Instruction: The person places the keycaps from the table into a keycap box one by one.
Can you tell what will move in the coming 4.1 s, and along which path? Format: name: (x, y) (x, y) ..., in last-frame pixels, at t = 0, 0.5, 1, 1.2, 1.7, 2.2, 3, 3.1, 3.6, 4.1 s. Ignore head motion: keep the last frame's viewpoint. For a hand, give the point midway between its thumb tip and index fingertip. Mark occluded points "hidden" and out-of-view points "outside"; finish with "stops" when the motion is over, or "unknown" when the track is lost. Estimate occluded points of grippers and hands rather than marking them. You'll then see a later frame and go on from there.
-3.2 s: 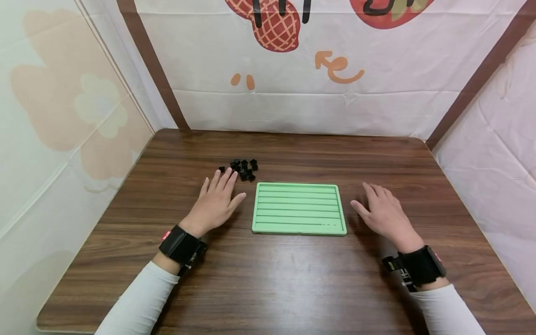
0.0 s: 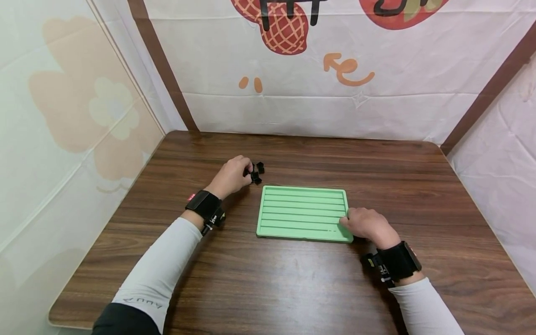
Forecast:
black keycap: (246, 172) (250, 176) (256, 180) (261, 180) (265, 184) (268, 187) stops
left hand: (239, 174) (246, 178) (254, 182) (255, 183) (257, 187) stops

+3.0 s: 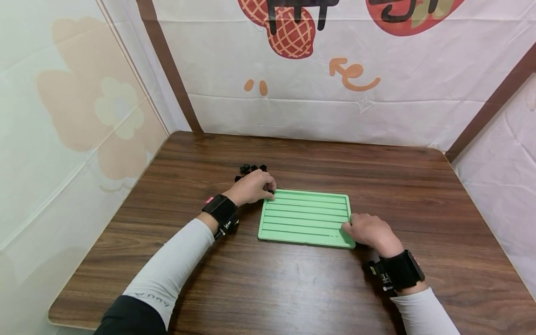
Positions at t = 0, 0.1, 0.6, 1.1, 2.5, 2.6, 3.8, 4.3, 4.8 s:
black keycap: (238, 179) (238, 179) (238, 179) (238, 179) (238, 178) (237, 177) (272, 184) stops
left hand: (263, 197) (263, 196) (262, 195) (262, 193) (230, 179) (230, 179) (264, 186) (267, 188) (269, 187)

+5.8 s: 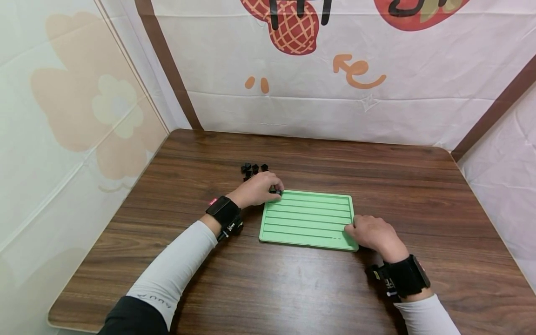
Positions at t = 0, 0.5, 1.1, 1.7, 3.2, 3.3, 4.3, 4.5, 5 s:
left hand: (271, 197) (271, 197) (262, 187) (253, 185) (245, 185) (245, 185) (246, 182) stops

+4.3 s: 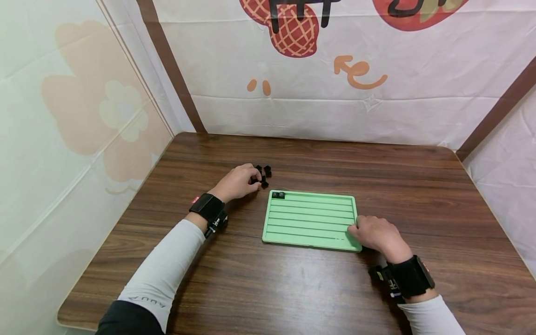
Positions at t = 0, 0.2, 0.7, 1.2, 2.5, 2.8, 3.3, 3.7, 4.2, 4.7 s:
black keycap: (253, 181) (253, 180) (254, 178) (262, 179) (276, 181) (280, 183) (288, 192) stops
left hand: (249, 183) (248, 182) (250, 179) (256, 179) (269, 186) (273, 187) (280, 196) stops

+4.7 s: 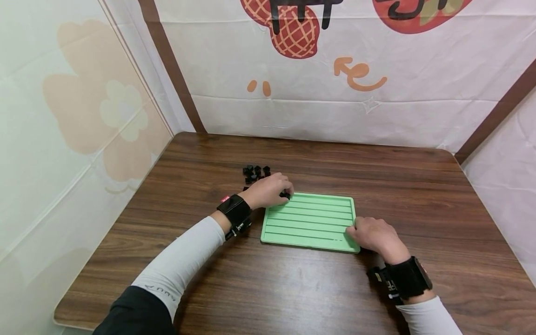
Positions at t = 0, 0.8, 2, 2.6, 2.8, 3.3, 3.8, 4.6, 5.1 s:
left hand: (278, 199) (271, 185) (239, 191) (239, 192) (239, 192) (238, 191) (239, 182) (247, 181) (248, 185)

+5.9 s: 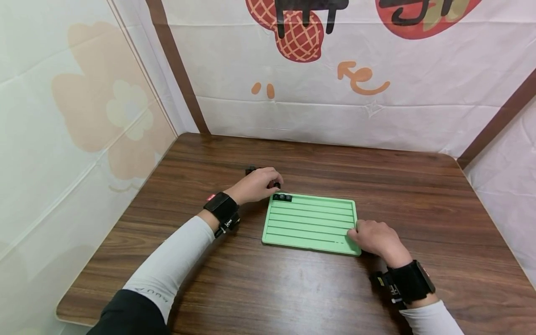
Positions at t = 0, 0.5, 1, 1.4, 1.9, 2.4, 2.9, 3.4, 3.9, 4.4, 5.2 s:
black keycap: (276, 184) (295, 189) (297, 194) (295, 196) stops
left hand: (269, 187) (286, 191) (288, 198) (288, 200) (287, 201) (287, 202) (287, 201) (282, 194) (267, 186) (254, 182) (241, 185)

